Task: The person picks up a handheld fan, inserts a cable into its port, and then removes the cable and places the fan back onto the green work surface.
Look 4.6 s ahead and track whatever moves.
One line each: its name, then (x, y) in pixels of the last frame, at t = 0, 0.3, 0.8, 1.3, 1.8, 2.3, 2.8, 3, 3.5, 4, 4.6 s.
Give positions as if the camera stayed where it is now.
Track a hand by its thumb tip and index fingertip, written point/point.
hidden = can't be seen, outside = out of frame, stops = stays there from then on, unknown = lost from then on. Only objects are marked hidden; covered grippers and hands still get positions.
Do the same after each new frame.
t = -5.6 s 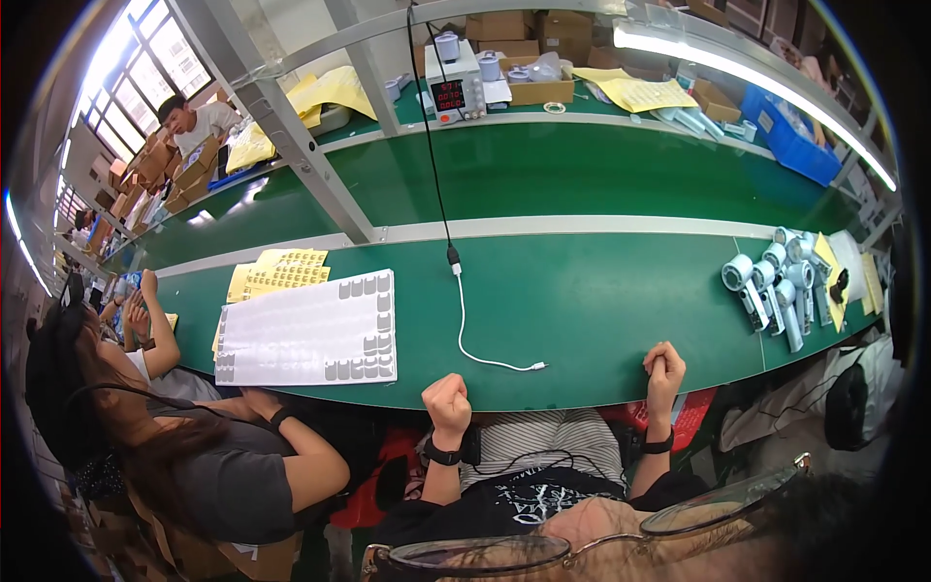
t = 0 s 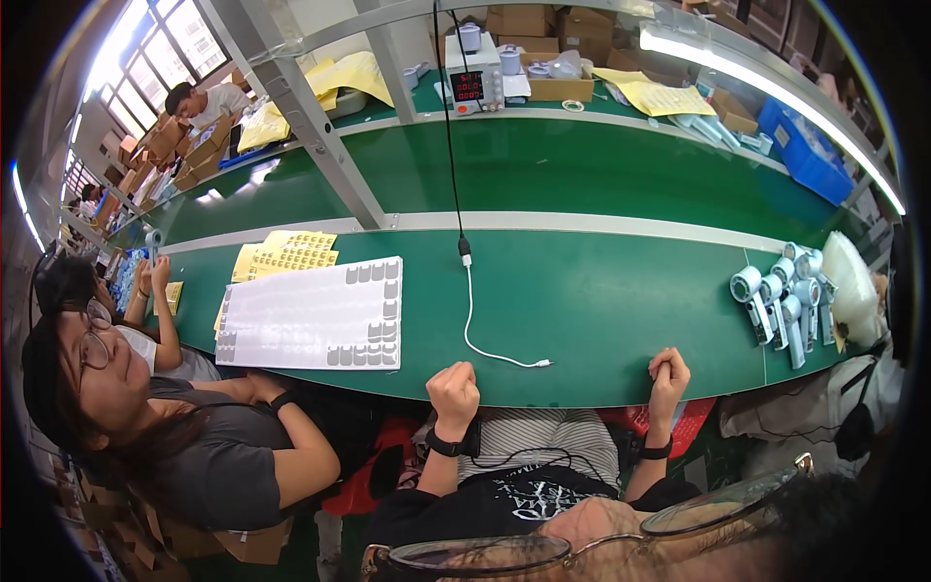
white charging cable: (467, 336) (467, 336) (467, 336) (467, 336) (467, 336) (467, 336) (467, 336) (467, 336) (467, 336) (467, 336) (508, 313)
left hand: (462, 378)/(462, 382) (463, 377)/(465, 381) (458, 364)/(461, 353) (456, 357)/(460, 359) (453, 358)/(459, 363) (468, 353)/(462, 328) (495, 356)/(489, 333) unknown
right hand: (662, 357)/(655, 368) (663, 357)/(655, 368) (663, 357)/(655, 367) (676, 349)/(665, 353) (678, 349)/(667, 358) (654, 353)/(648, 350) (620, 355)/(619, 341) (620, 353)/(620, 339) (620, 351)/(619, 338) (613, 352)/(615, 338) (607, 362)/(608, 346)

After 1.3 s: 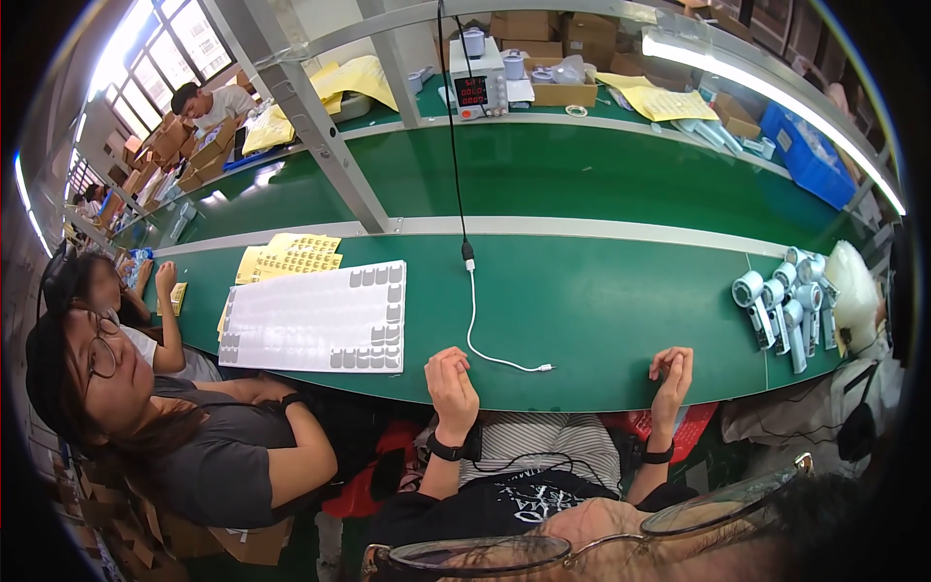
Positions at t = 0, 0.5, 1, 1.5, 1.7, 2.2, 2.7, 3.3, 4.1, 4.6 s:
white charging cable: (470, 340) (470, 340) (470, 340) (470, 340) (470, 340) (470, 340) (470, 340) (503, 319) (475, 327) (429, 320)
left hand: (459, 361)/(463, 363) (456, 362)/(462, 366) (471, 357)/(464, 332) (498, 360)/(492, 337) unknown
right hand: (678, 353)/(667, 358) (680, 354)/(669, 363) (656, 358)/(650, 355) (622, 359)/(621, 346) (622, 358)/(622, 344) (622, 356)/(621, 343) (615, 356)/(617, 343) (609, 367)/(610, 351) (616, 363)/(616, 348) (624, 363)/(622, 347)

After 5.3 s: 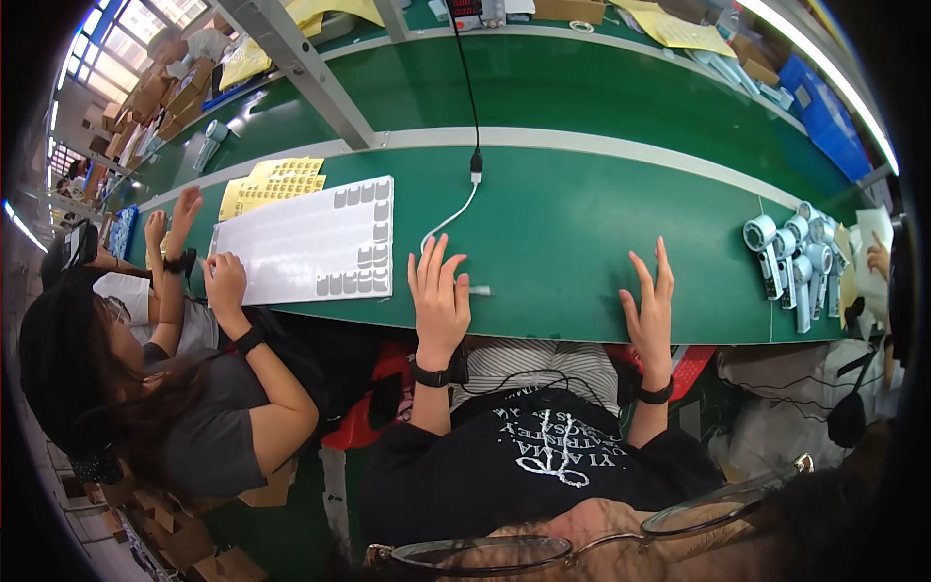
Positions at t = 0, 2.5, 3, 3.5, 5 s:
left hand: (463, 273)/(462, 256) (472, 275)/(472, 262) (475, 278)/(473, 262) (493, 323)/(498, 308) (484, 284)/(489, 274)

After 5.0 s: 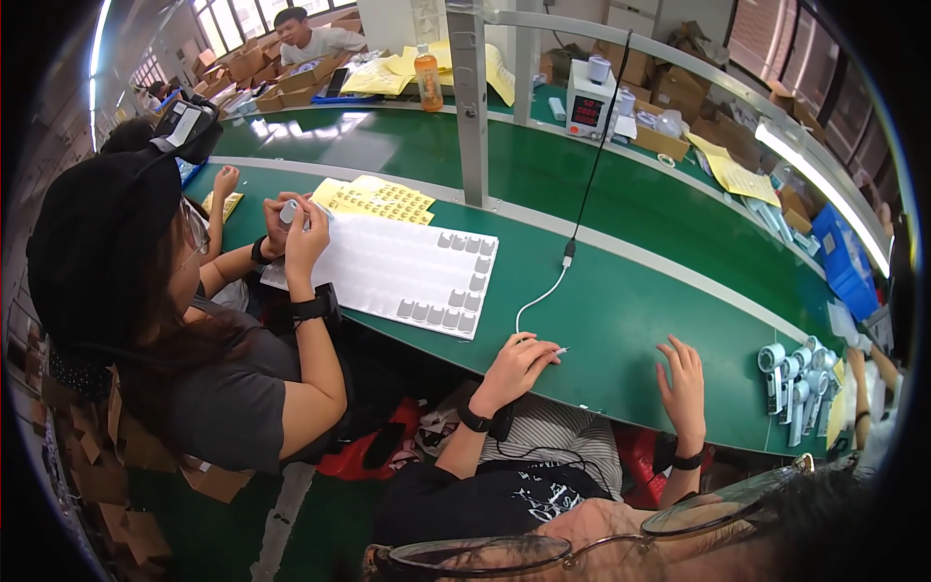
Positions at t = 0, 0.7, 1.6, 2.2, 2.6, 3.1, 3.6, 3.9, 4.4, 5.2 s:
light blue handheld fan: (292, 214) (292, 214) (292, 214) (581, 291) (626, 311) (692, 341) (727, 324) (717, 323) (710, 327) (707, 344)
white charging cable: (521, 313) (520, 314) (519, 312) (561, 334) (557, 304) (630, 330) (589, 347) (607, 352) (594, 349) (594, 346)
left hand: (550, 357)/(556, 349) (549, 357)/(554, 349) (546, 360)/(549, 353) (536, 342)/(515, 316) (580, 340)/(561, 310) (602, 357)/(607, 347) (608, 382)/(606, 389) (623, 395)/(617, 408) (614, 399)/(606, 412) (608, 412)/(611, 409)
right hand: (662, 368)/(664, 348) (566, 331)/(553, 310) (518, 280)/(503, 248) (574, 316)/(565, 278) (632, 346)/(664, 306) (634, 359)/(662, 320) (675, 361)/(672, 329) (669, 362)/(661, 330) (637, 368)/(661, 329) (632, 387)/(668, 333)

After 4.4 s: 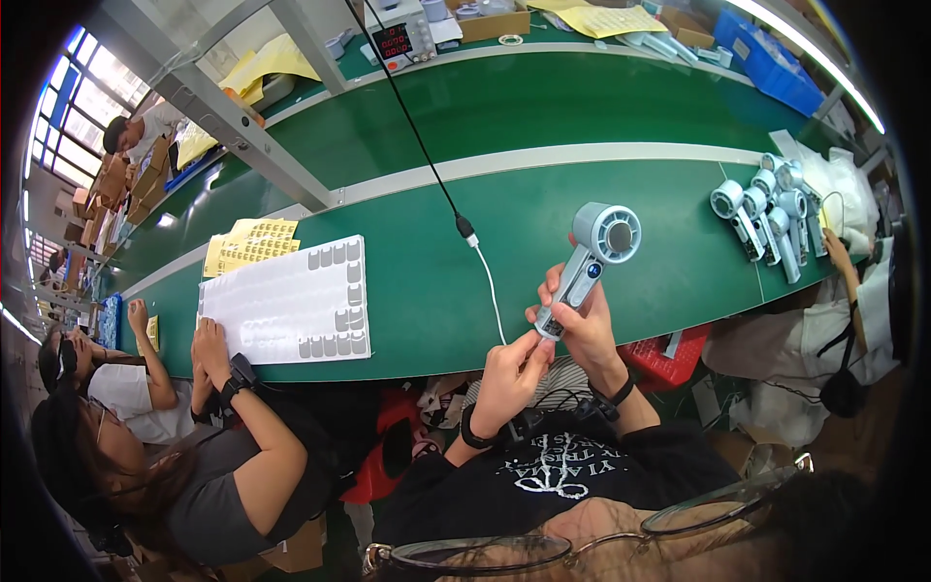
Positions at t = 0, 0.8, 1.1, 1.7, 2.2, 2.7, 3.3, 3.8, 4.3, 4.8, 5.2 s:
light blue handheld fan: (586, 268) (597, 288) (590, 315) (596, 343) (716, 337) (623, 162) (597, 99) (689, 104) stops
white charging cable: (495, 303) (493, 298) (501, 300) (490, 294) (466, 291) (455, 285) (452, 299) (448, 301) stops
left hand: (546, 343)/(546, 357) (548, 357)/(552, 350) (535, 373)/(543, 358) (520, 352)/(542, 357) (459, 344)/(476, 362) (484, 332)/(482, 344) (514, 343)/(504, 349) (505, 340)/(501, 345) (499, 322)/(495, 322) stops
right hand: (551, 304)/(569, 236) (552, 332)/(574, 245) (587, 344)/(612, 248) (600, 360)/(643, 292) (706, 337)/(733, 274) (644, 156)/(674, 120) (603, 82)/(634, 89) (623, 231)/(626, 184) (610, 293)/(614, 260) unknown

